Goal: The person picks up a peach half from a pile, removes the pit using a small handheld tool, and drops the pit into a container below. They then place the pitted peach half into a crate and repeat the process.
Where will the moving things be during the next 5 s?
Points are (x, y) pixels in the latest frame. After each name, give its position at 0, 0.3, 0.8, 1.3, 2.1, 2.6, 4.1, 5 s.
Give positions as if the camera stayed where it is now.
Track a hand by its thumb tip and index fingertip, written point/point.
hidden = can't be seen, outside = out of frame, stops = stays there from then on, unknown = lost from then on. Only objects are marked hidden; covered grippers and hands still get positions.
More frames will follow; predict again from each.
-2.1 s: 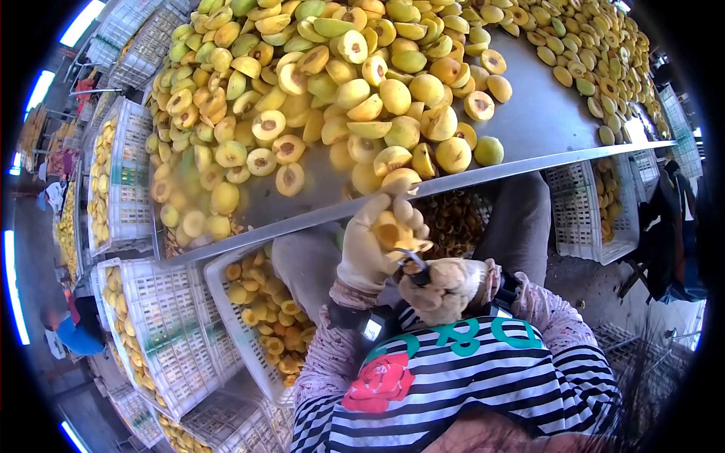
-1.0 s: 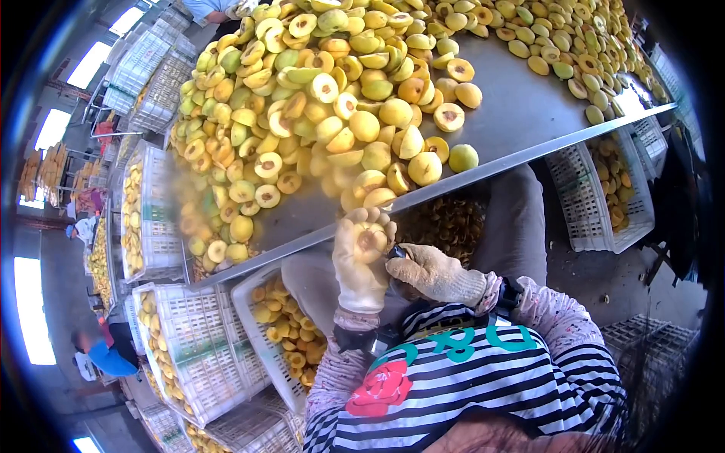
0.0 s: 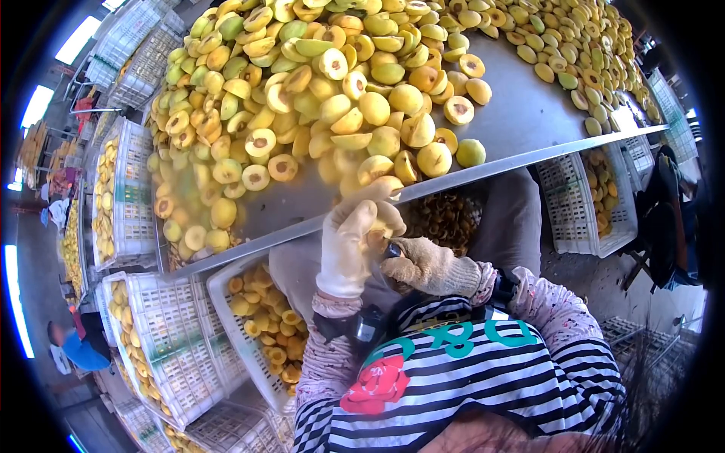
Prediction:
black-handled pitting tool: (392, 249) (390, 257) (387, 265) (395, 262) (409, 256) (405, 260) (378, 245) (394, 254)
yellow peach half: (377, 236) (381, 238) (380, 247) (392, 254) (364, 250) hidden hidden hidden
yellow peach half: (255, 177) (255, 177) (255, 177) (255, 177) (255, 177) (255, 177) (355, 235) (378, 234)
left hand: (367, 204)/(385, 189) (382, 214)/(399, 206) (377, 220)/(400, 214) (402, 234)/(422, 233) (341, 220)/(365, 204) (358, 260)/(355, 228) (313, 216)/(349, 201) (375, 201)/(393, 195)
right hand: (381, 264)/(392, 270) (380, 272)/(384, 277) (382, 277)/(398, 296) (391, 280)/(408, 304) (428, 243)/(424, 286) (416, 259)/(430, 290) (368, 263)/(374, 261) (382, 271)/(381, 273)

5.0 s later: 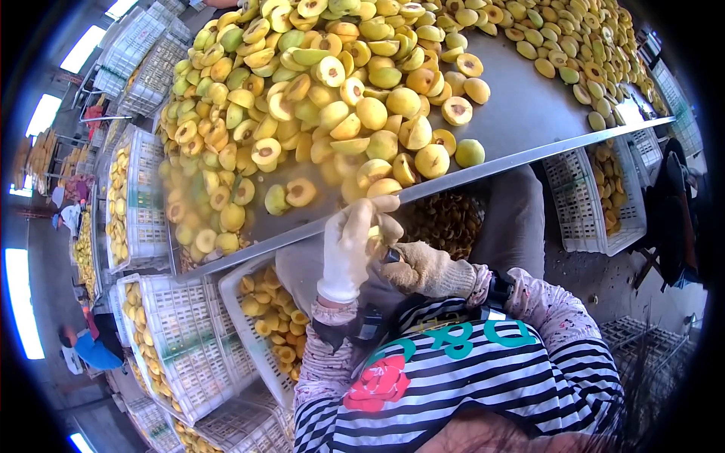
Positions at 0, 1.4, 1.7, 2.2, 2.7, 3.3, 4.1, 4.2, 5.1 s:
black-handled pitting tool: (391, 255) (381, 246) (389, 241) (403, 258) (380, 293) (387, 238) (407, 242) (403, 240) (367, 251)
yellow peach half: (373, 236) (364, 233) (375, 220) (404, 235) (379, 258) (338, 255) hidden hidden hidden
greenish peach half: (276, 199) (276, 199) (276, 199) (276, 199) (276, 199) (276, 199) (276, 199) (276, 199) (342, 240)
peach pit: hidden hidden hidden hidden (369, 281) (382, 224) (441, 225) hidden hidden
left hand: (367, 205)/(387, 198) (337, 212)/(356, 215) (347, 201)/(367, 194) (381, 218)/(391, 183) (378, 228)/(407, 220) (358, 273)/(335, 229) (277, 295)/(257, 273) (264, 276)/(251, 255) (312, 231)/(341, 208)
right hand: (378, 271)/(379, 273) (369, 259)/(380, 273) (378, 258)/(384, 265) (397, 271)/(409, 294) (388, 297)/(402, 313) (377, 257)/(390, 264) (406, 261)/(413, 270) (404, 263)/(404, 267) (361, 265)/(365, 276)

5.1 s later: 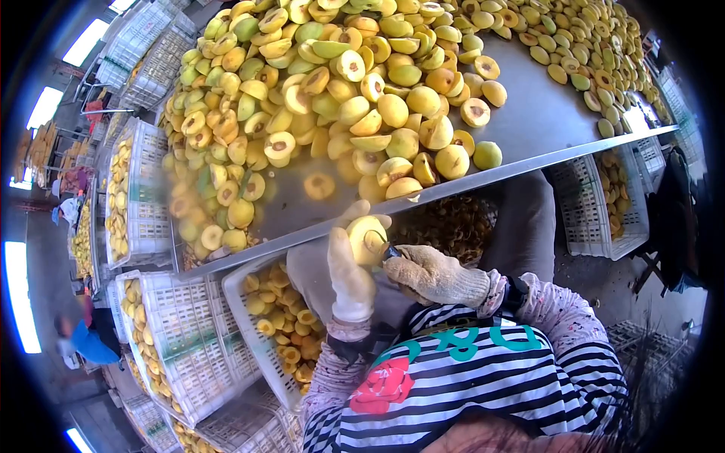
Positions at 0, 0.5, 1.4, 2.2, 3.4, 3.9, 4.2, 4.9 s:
black-handled pitting tool: (390, 251) (399, 228) (413, 260) (398, 260) (401, 265) (400, 270) (419, 273) (445, 232)
greenish peach half: (366, 240) (376, 240) (386, 247) (380, 247) (395, 250) (397, 246) (395, 242) hidden
left hand: (337, 230)/(363, 206) (376, 234)/(378, 217) (352, 229)/(389, 219) (360, 225)/(375, 201) (388, 231)/(397, 210) (379, 218)/(395, 195) (379, 209)/(397, 193) (339, 189)/(326, 173)
right hand: (385, 266)/(386, 277) (387, 264)/(388, 236) (415, 275)/(409, 263) (394, 277)/(394, 276) (393, 281)/(398, 283) (406, 265)/(417, 298) (434, 280)/(445, 306) (447, 251)/(457, 277)

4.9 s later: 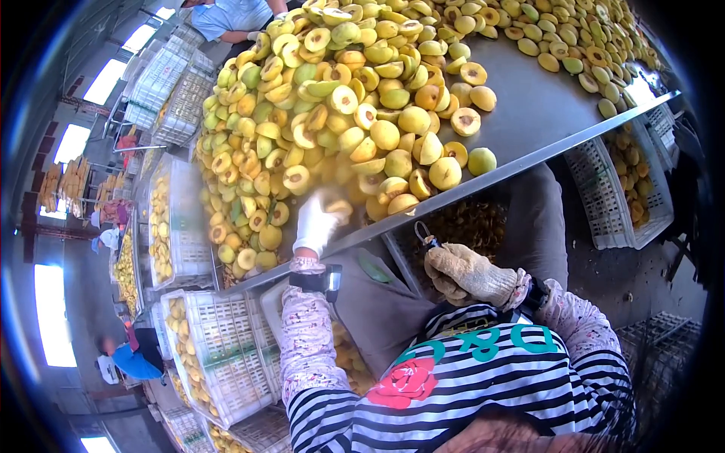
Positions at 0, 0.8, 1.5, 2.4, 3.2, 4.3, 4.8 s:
black-handled pitting tool: (428, 240) (393, 260) (395, 271) (413, 243) (406, 256) (429, 231) (435, 233)
orange-yellow peach half: (338, 210) (375, 250) (389, 256) (308, 290) hidden hidden hidden
left hand: (347, 211)/(336, 197) (352, 231)/(364, 223) (389, 238)/(409, 228) (311, 274)/(310, 265) (335, 223)/(352, 209) (339, 253)/(347, 259) (340, 202)/(333, 190)
right hand: (430, 256)/(444, 280) (380, 274)/(392, 279) (391, 278)/(413, 297) (419, 248)/(425, 274) (408, 271)/(421, 288) (436, 231)/(435, 262) (437, 242)/(443, 271)

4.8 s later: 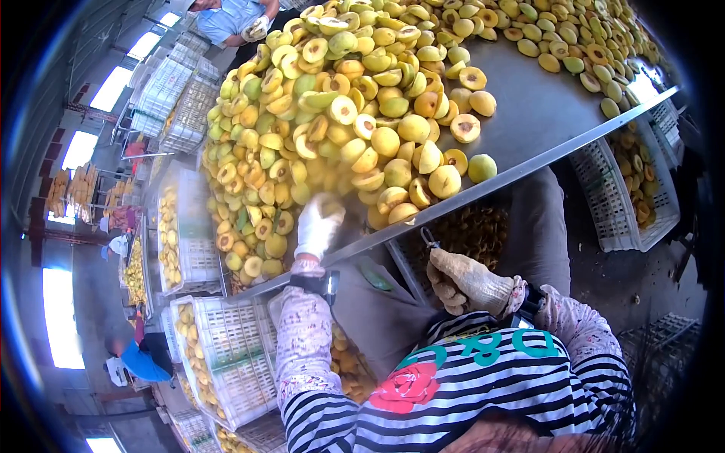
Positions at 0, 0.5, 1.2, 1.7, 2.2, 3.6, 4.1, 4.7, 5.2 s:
black-handled pitting tool: (432, 243) (410, 242) (396, 273) (402, 280) (410, 274) (411, 249) (395, 260) (407, 266) (394, 281)
yellow-green peach half: (331, 207) (399, 254) (375, 261) (383, 262) (398, 255) hidden hidden hidden hidden
yellow peach half: hidden hidden (371, 217) (371, 217) (371, 217) (347, 215) (371, 252) (389, 247) (381, 260)
left hand: (342, 211)/(335, 200) (395, 254)/(399, 237) (347, 254)/(380, 246) (366, 245)/(385, 227) (389, 233)/(401, 213) (358, 230)/(343, 203) (343, 239)/(372, 226) (371, 217)/(399, 230) (370, 231)/(395, 251)
right hand: (434, 252)/(440, 281) (401, 263)/(408, 276) (386, 286)/(393, 282) (394, 293)/(398, 296) (403, 285)/(417, 298) (412, 264)/(426, 285) (387, 273)/(394, 285) (396, 280)/(403, 291) (401, 276)/(417, 305)

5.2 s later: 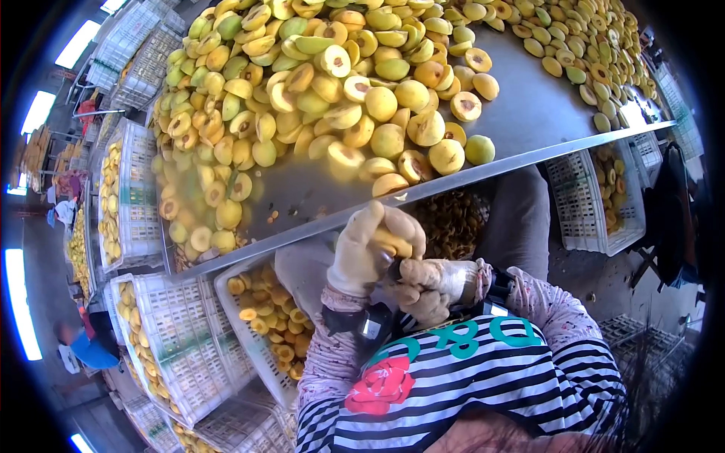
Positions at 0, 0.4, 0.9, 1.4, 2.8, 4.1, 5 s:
black-handled pitting tool: (394, 267) (396, 231) (421, 227) (407, 236) (395, 243) stops
yellow peach half: (346, 160) (346, 160) (346, 160) (337, 214) (372, 232) (384, 235) (380, 230)
left hand: (372, 204)/(402, 232) (275, 263)/(277, 255) (356, 170)/(335, 152) (333, 203)/(327, 189) (363, 220)/(377, 202) (356, 212)/(390, 210) (342, 203)/(382, 200)
right hand: (405, 263)/(419, 296) (406, 235)/(411, 270) (425, 236)/(432, 268) (409, 253)/(418, 273) (387, 266)/(390, 272) (385, 269)/(383, 260) (392, 262)/(395, 247)

